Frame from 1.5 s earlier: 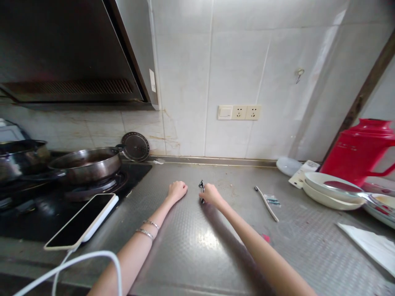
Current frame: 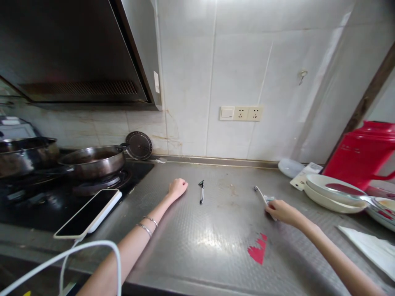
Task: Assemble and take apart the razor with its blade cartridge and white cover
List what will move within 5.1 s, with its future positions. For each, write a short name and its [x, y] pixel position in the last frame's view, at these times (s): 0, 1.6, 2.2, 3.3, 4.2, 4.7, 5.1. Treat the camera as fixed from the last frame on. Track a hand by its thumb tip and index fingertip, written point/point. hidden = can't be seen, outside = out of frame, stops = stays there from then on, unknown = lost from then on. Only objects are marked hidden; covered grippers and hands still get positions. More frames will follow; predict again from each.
white toothbrush: [265, 202] [215, 199] stops
clear case of blade cartridges: [270, 199] [270, 199] [272, 199] [220, 192] [223, 193] stops
left hand: [187, 183]/[186, 189] [215, 189]/[213, 190] [204, 192]/[199, 197] [188, 184]/[188, 190] [187, 183]/[187, 190] [182, 183]/[181, 187] [183, 184]/[182, 188]
right hand: [266, 207]/[272, 215] [246, 199]/[247, 201] [280, 205]/[266, 192] [225, 197]/[213, 182] [229, 185]/[229, 183] [243, 191]/[246, 197] [243, 191]/[246, 197]

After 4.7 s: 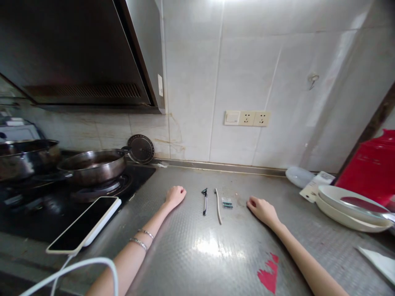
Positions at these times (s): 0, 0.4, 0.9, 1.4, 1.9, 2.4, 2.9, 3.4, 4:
black and silver razor: [205, 201] [205, 201] [205, 201] [206, 201] [196, 185] [196, 188] [195, 188] [196, 189] [196, 186]
left hand: [184, 191]/[183, 195] [185, 192]/[184, 196] [204, 195]/[198, 197] [209, 195]/[205, 199] [201, 178]/[202, 182] [199, 180]/[200, 186] [198, 180]/[198, 187] [199, 181]/[198, 188] [200, 175]/[200, 184]

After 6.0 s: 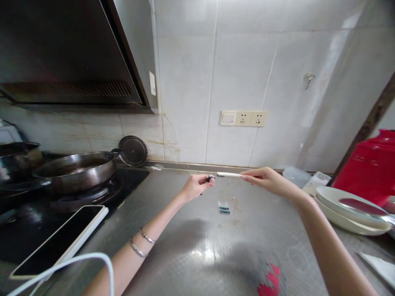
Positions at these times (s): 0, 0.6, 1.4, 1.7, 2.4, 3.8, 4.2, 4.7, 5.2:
black and silver razor: [207, 180] [212, 183] [210, 182] [209, 180] [209, 182] [212, 181] [212, 181] stops
white toothbrush: [235, 175] [228, 177] [224, 177] [229, 172] [227, 178] [232, 174] [235, 171] [230, 175] [229, 176]
right hand: [243, 179]/[238, 181] [236, 180]/[234, 182] [232, 178]/[229, 178] [235, 175]/[233, 176] [234, 179]/[232, 181] [238, 176]/[235, 174] [242, 173]/[239, 172] [239, 176]/[235, 175] [238, 176]/[235, 176]

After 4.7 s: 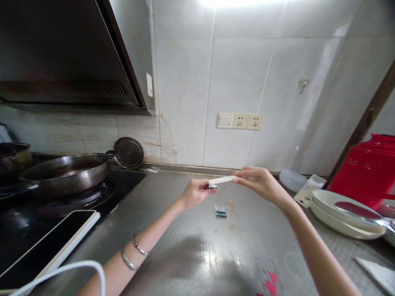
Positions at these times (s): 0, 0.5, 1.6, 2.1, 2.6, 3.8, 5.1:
black and silver razor: [210, 187] [211, 187] [209, 187] [208, 190] [208, 191] [202, 184] [202, 190]
white toothbrush: [227, 178] [225, 180] [229, 181] [227, 181] [234, 178] [231, 171] [211, 187]
left hand: [217, 192]/[217, 191] [217, 192]/[216, 192] [217, 192]/[216, 193] [218, 193]/[216, 194] [217, 191]/[215, 193] [202, 176]/[208, 180] [208, 180]/[207, 186]
right hand: [235, 181]/[232, 179] [235, 180]/[232, 180] [238, 182]/[234, 181] [235, 182]/[231, 182] [239, 180]/[236, 180] [233, 178]/[227, 170] [219, 203]/[214, 187]

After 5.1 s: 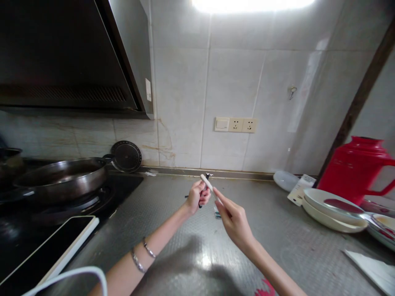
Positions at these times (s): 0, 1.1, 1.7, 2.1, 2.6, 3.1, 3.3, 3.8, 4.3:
white toothbrush: [212, 188] [214, 185] [221, 179] [215, 182] [222, 178] [209, 189] [218, 181] [216, 181] [212, 187]
right hand: [220, 203]/[214, 188] [221, 200]/[217, 186] [225, 194]/[221, 181] [222, 195]/[217, 182] [226, 194]/[221, 180] [221, 200]/[213, 187] [226, 194]/[220, 181] [223, 196]/[218, 183] [222, 197]/[217, 185]

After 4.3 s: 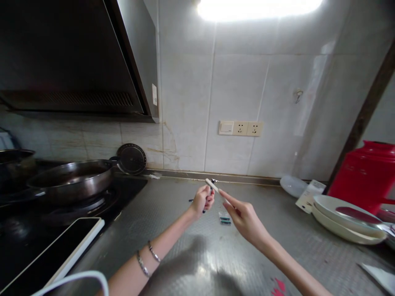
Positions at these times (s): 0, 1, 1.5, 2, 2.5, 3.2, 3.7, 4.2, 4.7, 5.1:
black and silver razor: [209, 195] [208, 190] [211, 191] [209, 189] [210, 190] [211, 189] stops
white toothbrush: [217, 191] [222, 185] [225, 194] [220, 200] [226, 193] [228, 196] [227, 192] [223, 197] [225, 201] [224, 198]
left hand: [212, 184]/[212, 193] [216, 187]/[212, 188] [219, 190]/[214, 190] stops
right hand: [228, 202]/[223, 189] [225, 194]/[224, 182] [226, 202]/[223, 192] [225, 206]/[221, 195] [227, 203]/[225, 192] [229, 206]/[227, 194] [228, 203]/[226, 192] [227, 204]/[225, 193] [225, 210]/[225, 198] [225, 208]/[225, 195]

